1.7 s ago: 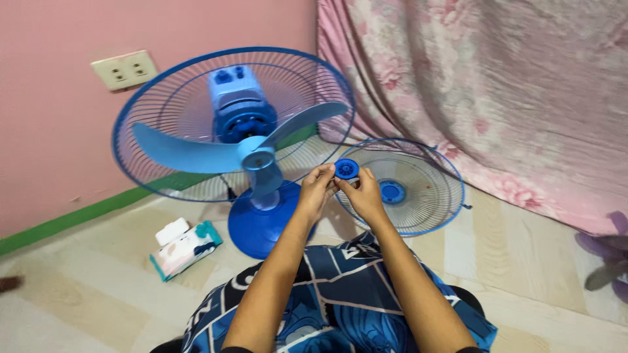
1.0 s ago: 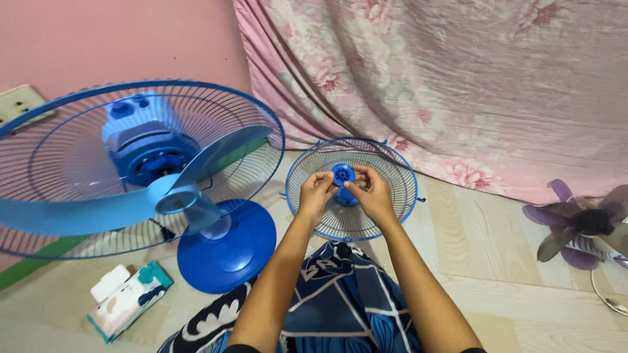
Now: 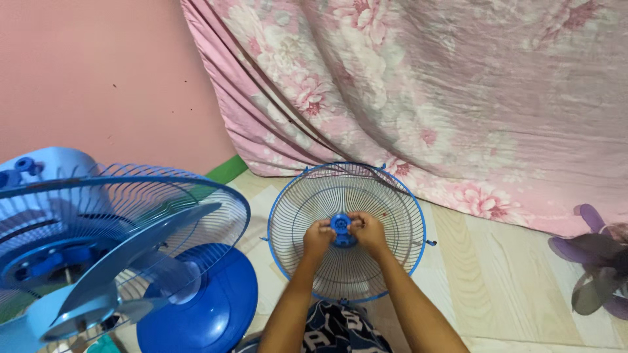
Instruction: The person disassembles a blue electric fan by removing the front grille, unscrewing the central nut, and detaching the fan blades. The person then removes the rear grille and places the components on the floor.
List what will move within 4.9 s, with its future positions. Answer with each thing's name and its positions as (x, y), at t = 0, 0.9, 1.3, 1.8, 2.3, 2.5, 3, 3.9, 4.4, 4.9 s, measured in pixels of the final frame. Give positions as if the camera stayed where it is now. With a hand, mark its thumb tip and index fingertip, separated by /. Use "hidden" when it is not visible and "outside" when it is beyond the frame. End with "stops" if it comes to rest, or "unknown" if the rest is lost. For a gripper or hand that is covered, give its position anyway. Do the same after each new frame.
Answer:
round blue blade nut: (341, 224) (342, 235) (339, 238) (334, 240) (324, 245) (320, 247) (305, 255) stops
light blue three-blade fan propeller: (69, 312) (69, 312) (69, 312) (69, 312) (69, 312) (69, 312) (69, 312) (49, 305) (45, 307) (47, 301)
left hand: (332, 229)/(331, 222) (339, 245)/(336, 235) (337, 244)/(334, 237) (330, 239)/(326, 231) (296, 220)/(298, 214) (265, 225)/(269, 218) (166, 269)/(173, 255) (99, 299)/(79, 271) (90, 301)/(81, 274) (86, 300)/(75, 276)
right hand: (349, 226)/(348, 217) (346, 245)/(349, 227) (342, 248)/(342, 232) (338, 245)/(339, 231) (303, 222)/(301, 216) (277, 228)/(274, 220) (183, 274)/(186, 256) (98, 299)/(110, 251) (99, 291)/(111, 246) (104, 287)/(118, 240)

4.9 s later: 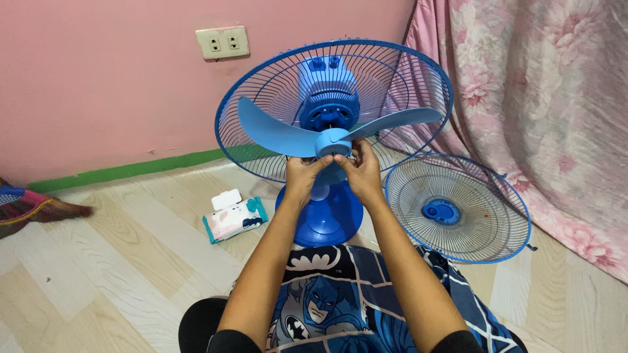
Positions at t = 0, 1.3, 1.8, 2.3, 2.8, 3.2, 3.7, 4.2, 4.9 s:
light blue three-blade fan propeller: (334, 143) (338, 146) (334, 148) (334, 149) (335, 148) (336, 149) (338, 153) (338, 156) (342, 162)
left hand: (330, 157)/(321, 144) (339, 158)/(329, 147) (334, 158)/(323, 147) (333, 158)/(322, 146) (325, 166)/(322, 151) (314, 149)/(317, 148) (322, 138)/(328, 143) stops
right hand: (336, 157)/(347, 135) (340, 153)/(354, 134) (335, 154)/(350, 137) (335, 155)/(352, 138) (335, 155)/(351, 139) (331, 151)/(352, 141) (325, 149)/(350, 147) (326, 150)/(353, 144) (330, 158)/(356, 151)

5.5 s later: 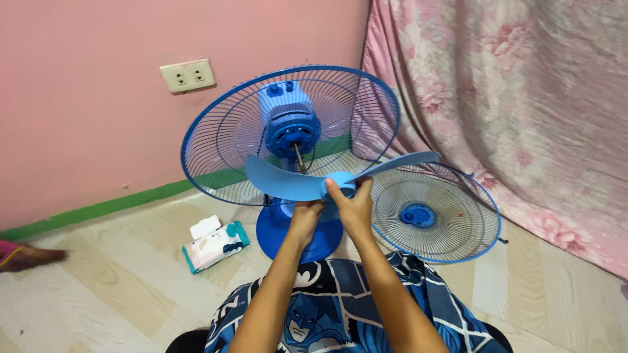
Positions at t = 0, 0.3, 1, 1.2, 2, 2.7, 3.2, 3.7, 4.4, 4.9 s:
light blue three-blade fan propeller: (339, 185) (379, 188) (446, 190) (457, 187) (452, 205) (446, 224) (446, 224) (439, 215) stops
left hand: (325, 203)/(324, 194) (362, 204)/(359, 192) (432, 200)/(429, 190) (443, 196)/(440, 188) (442, 220)/(437, 209) (435, 250)/(437, 226) (441, 236)/(435, 219) (420, 207)/(415, 196) (343, 202)/(339, 192) (277, 205)/(274, 198)
right hand: (329, 183)/(353, 175) (371, 183)/(393, 179) (451, 194)/(460, 193) (463, 196)/(472, 191) (459, 210)/(465, 216) (444, 238)/(456, 231) (446, 232)/(461, 226) (431, 205)/(438, 201) (369, 197)/(369, 191) (319, 188)/(321, 181)

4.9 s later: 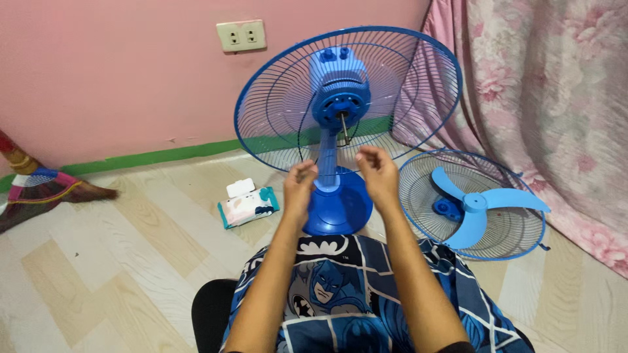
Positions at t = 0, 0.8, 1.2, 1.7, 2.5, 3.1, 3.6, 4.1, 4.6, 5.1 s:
left hand: (315, 170)/(312, 163) (314, 144)/(314, 143) (317, 131)/(316, 133) (302, 155)/(304, 155) (246, 162)/(257, 159) (245, 166)/(259, 165) (247, 169)/(264, 168) (260, 183)/(272, 177) (272, 192)/(282, 188) (271, 179)/(282, 177)
right hand: (359, 157)/(361, 150) (361, 128)/(369, 118) (359, 122)/(369, 115) (352, 138)/(360, 131) (352, 137)/(360, 134) (423, 121)/(461, 113) (425, 111)/(456, 96) (425, 99)/(452, 80) (421, 90)/(444, 69) (421, 92)/(449, 70)

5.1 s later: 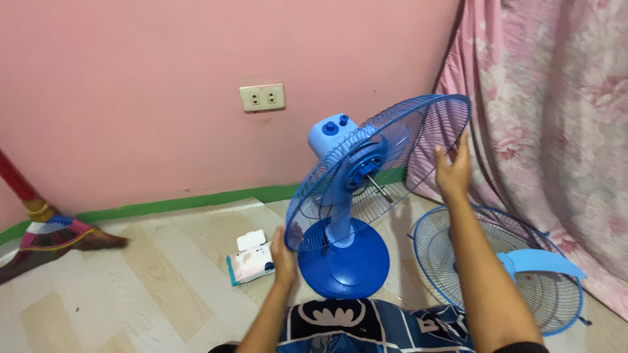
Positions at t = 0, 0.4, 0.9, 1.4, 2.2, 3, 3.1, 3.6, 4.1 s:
blue fan body with rear grille: (361, 169) (355, 170) (352, 178) stops
left hand: (282, 229)/(294, 227) (294, 161)/(292, 159) (332, 135)/(330, 121) (331, 136)/(327, 122) (335, 136)/(335, 124) (338, 131)/(338, 122) (338, 131)/(339, 121) (338, 134)/(340, 118) (317, 137)/(318, 118)
right hand: (437, 146)/(464, 126) (420, 182)/(439, 171) (400, 196)/(414, 193) (397, 200)/(417, 196) (389, 222)/(405, 211) (392, 226)/(408, 214) (391, 226)/(408, 215) (391, 226)/(409, 215) (401, 220)/(401, 218)

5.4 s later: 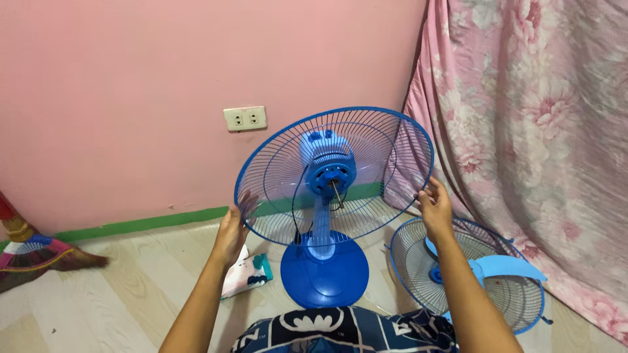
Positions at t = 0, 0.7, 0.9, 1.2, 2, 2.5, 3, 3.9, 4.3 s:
left hand: (231, 205)/(249, 195) (235, 189)/(250, 182) (235, 188)/(250, 181) (237, 188)/(251, 184) (242, 192)/(251, 188) (267, 232)/(260, 223) (253, 246)/(250, 238) (237, 245)/(233, 238) (243, 252)/(239, 245)
right hand: (420, 193)/(428, 178) (426, 202)/(433, 192) (426, 200)/(433, 190) (426, 199)/(433, 186) (421, 203)/(434, 186) (373, 229)/(381, 223) (303, 241)/(304, 242) (255, 252)/(256, 250) (258, 253)/(259, 250)

